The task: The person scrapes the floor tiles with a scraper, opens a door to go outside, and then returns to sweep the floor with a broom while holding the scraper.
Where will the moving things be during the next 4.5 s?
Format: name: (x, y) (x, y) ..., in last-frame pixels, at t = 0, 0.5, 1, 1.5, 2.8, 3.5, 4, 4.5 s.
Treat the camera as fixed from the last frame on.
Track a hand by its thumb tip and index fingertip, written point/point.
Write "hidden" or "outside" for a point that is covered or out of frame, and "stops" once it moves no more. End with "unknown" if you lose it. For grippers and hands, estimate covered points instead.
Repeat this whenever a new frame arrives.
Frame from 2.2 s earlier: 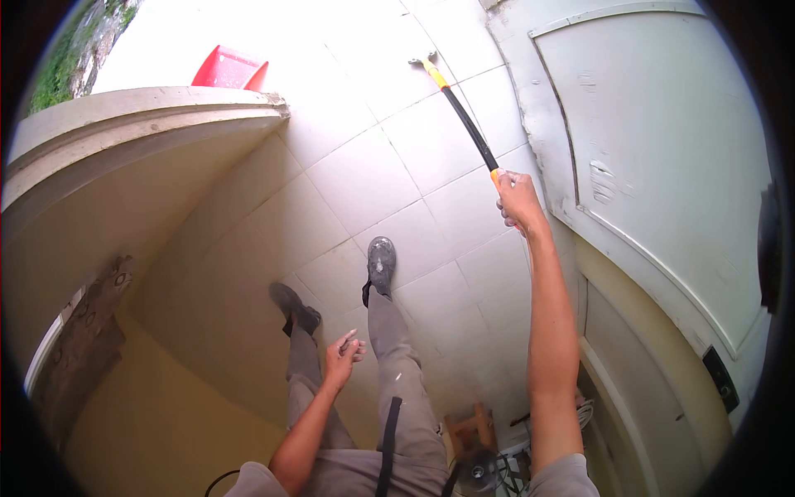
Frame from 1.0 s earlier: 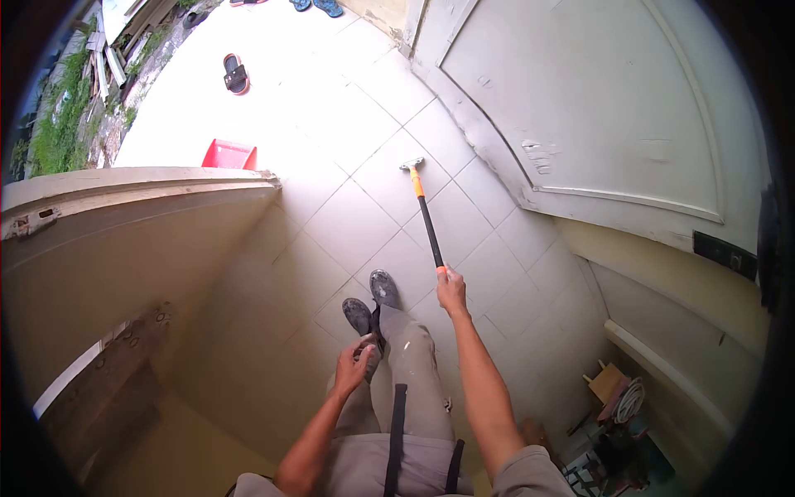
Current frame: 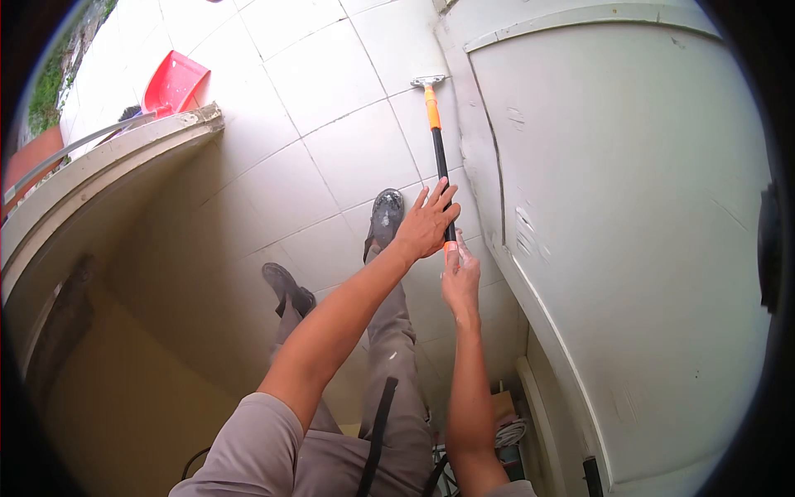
orange and black floor scraper: (441, 164) (437, 137) (430, 132) (422, 191) (385, 412) (450, 381) (481, 331) (491, 305)
white panelled door with black handle: (615, 230) (615, 230) (615, 230) (615, 230) (735, 228) outside outside outside
left hand: (456, 227)/(450, 212) (453, 203)/(445, 186) (442, 198)/(438, 185) (411, 267)/(441, 228) outside outside unknown
right hand: (454, 243)/(458, 232) (448, 219)/(452, 207) (440, 211)/(445, 201) (435, 279)/(437, 270) (367, 431)/(367, 424) (442, 404)/(440, 401) (480, 358)/(484, 345) (496, 343)/(497, 328)

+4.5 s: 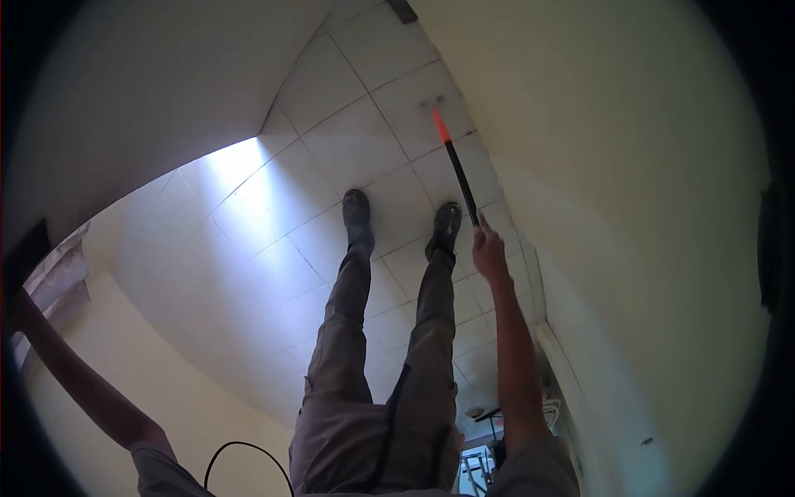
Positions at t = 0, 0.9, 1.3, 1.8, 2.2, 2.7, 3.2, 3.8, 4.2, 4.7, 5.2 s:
orange and black floor scraper: (458, 170) (409, 87) (397, 79) (363, 29) outside outside outside (423, 300) (488, 377) (480, 403) (461, 410)
white panelled door with black handle: (137, 87) (86, 122) (73, 133) (70, 154) (60, 166) (57, 149) (56, 146) hidden hidden hidden hidden
right hand: (477, 228)/(479, 212) (434, 148)/(440, 130) (423, 135)/(431, 118) (383, 68)/(391, 57) (383, 21)/(388, 27) (376, 5)/(385, 12) (367, 4)/(375, 10) (451, 359)/(452, 356) (483, 413)/(485, 412) (473, 430)/(482, 423) (469, 436)/(485, 426)

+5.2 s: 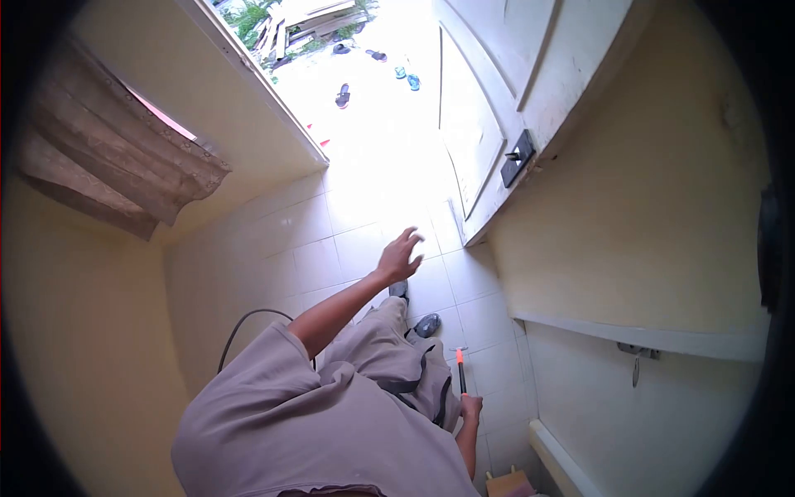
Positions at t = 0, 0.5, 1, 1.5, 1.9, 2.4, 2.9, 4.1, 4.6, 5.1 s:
orange and black floor scraper: (462, 378) (439, 318) (320, 166) (244, 119) (217, 58) (218, 59) (219, 60) (381, 265) (518, 307) (514, 399)
broom with blue head and black bristles: hidden hidden hidden hidden (219, 51) (208, 67) (224, 36) (232, 140) (341, 448) (343, 474)
left hand: (421, 258)/(420, 241) (297, 322)/(297, 321) (304, 176)/(307, 157) (255, 109)/(253, 118) (208, 55)/(205, 66) (210, 50)/(207, 59) (211, 63)/(206, 69) (359, 270)/(353, 271) (514, 313)/(511, 321) (507, 415)/(504, 410)
right hand: (465, 396)/(472, 400) (447, 337)/(454, 342) (330, 175)/(337, 176) (269, 74)/(275, 87) (284, 61)/(288, 65) (213, 88)/(208, 94) (230, 47)/(234, 50) (227, 167)/(233, 157) (319, 415)/(320, 410) (306, 427)/(309, 425)

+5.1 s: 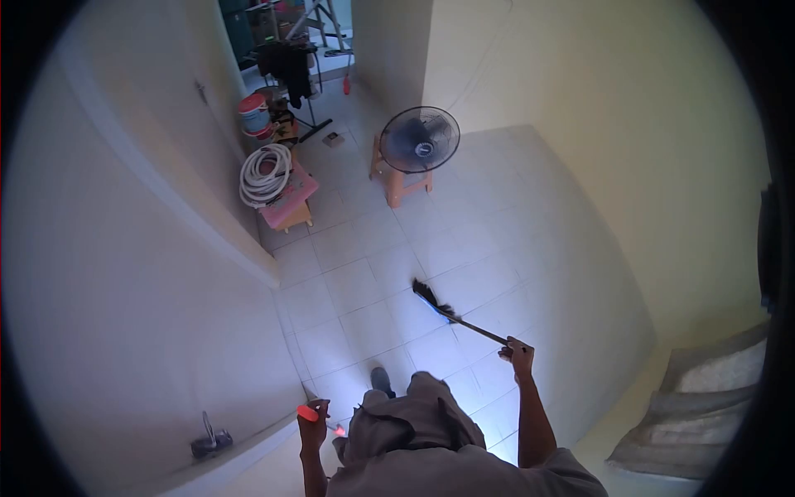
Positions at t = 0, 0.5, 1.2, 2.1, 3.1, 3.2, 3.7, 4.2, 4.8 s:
orange and black floor scraper: (322, 421) (341, 263) (326, 229) (314, 100) (322, 61) (321, 60) (322, 53) (327, 53) (341, 58)
broom with blue head and black bristles: (476, 329) (479, 295) (420, 185) (343, 79) (364, 71) (360, 67) (359, 85) (352, 75) (350, 82)
left hand: (324, 404)/(326, 403) (350, 274)/(351, 273) (332, 221)/(332, 227) (316, 103)/(318, 100) (318, 60)/(320, 60) (318, 60)/(320, 60) (317, 53)/(319, 53) (322, 54)/(324, 54) (334, 59)/(336, 59)
right hand: (510, 341)/(507, 339) (500, 355)/(504, 347) (469, 248)/(474, 252) (364, 114)/(368, 120) (358, 85)/(357, 89) (350, 81)/(350, 85) (343, 104)/(338, 108) (331, 93)/(326, 98) (328, 97)/(323, 101)

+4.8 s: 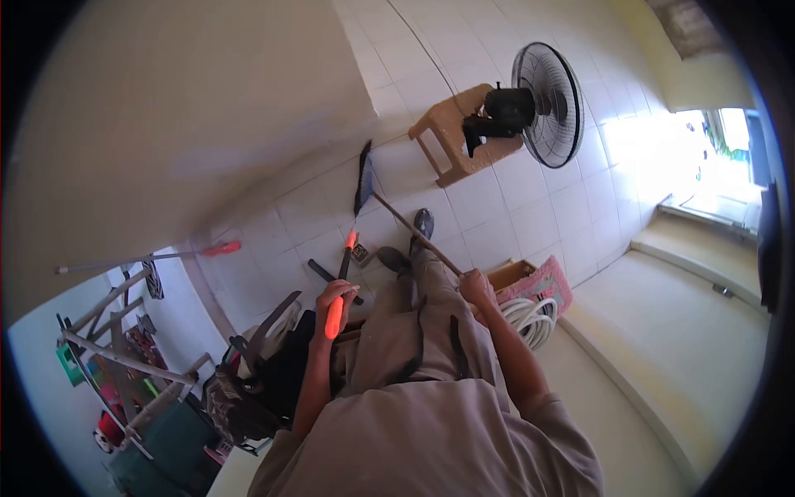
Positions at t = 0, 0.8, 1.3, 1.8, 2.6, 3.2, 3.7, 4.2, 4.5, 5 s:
orange and black floor scraper: (343, 273) (347, 300) (346, 300) (334, 302) (322, 286) (368, 236) (366, 240) (445, 251) (534, 270) (625, 255)
broom with blue head and black bristles: (415, 231) (451, 285) (527, 298) (505, 301) (429, 161) (429, 139) (477, 263) (598, 274) (628, 267) (625, 305)
left hand: (354, 292)/(354, 288) (349, 312)/(350, 308) (347, 313)/(347, 309) (342, 312)/(343, 309) (330, 293)/(331, 291) (365, 253)/(367, 250) (365, 247)/(366, 246) (443, 266)/(440, 264) (529, 282)/(529, 282) (620, 265)/(621, 266)
right hand: (465, 274)/(470, 282) (486, 331)/(489, 331) (547, 365)/(548, 367) (515, 359)/(517, 360) (448, 207)/(454, 212) (446, 199)/(446, 202) (506, 300)/(507, 301) (609, 309)/(608, 308) (625, 317)/(623, 319) (623, 335)/(621, 336)

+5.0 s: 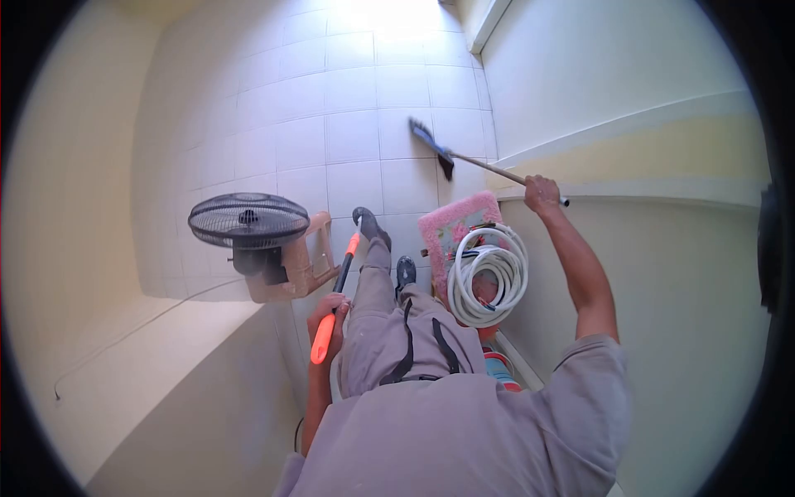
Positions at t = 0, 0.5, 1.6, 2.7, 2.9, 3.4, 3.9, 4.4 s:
orange and black floor scraper: (339, 286) (303, 179) (292, 112) (376, 44) (352, 50) (291, 77) (281, 74) (293, 50)
broom with blue head and black bristles: (491, 168) (482, 170) (460, 155) (462, 107) (441, 91) (388, 34) (423, 92) outside
left hand: (344, 304)/(345, 302) (304, 193)/(304, 192) (293, 120)/(293, 121) (380, 52)/(380, 50) (358, 56)/(360, 53) (292, 82)/(293, 82) (282, 80)/(283, 79) (295, 52)/(296, 51)
right hand: (528, 187)/(531, 186) (511, 209)/(521, 217) (479, 198)/(477, 206) (508, 159)/(508, 169) (474, 124)/(479, 134) (424, 66)/(430, 78) (454, 133)/(457, 145) outside

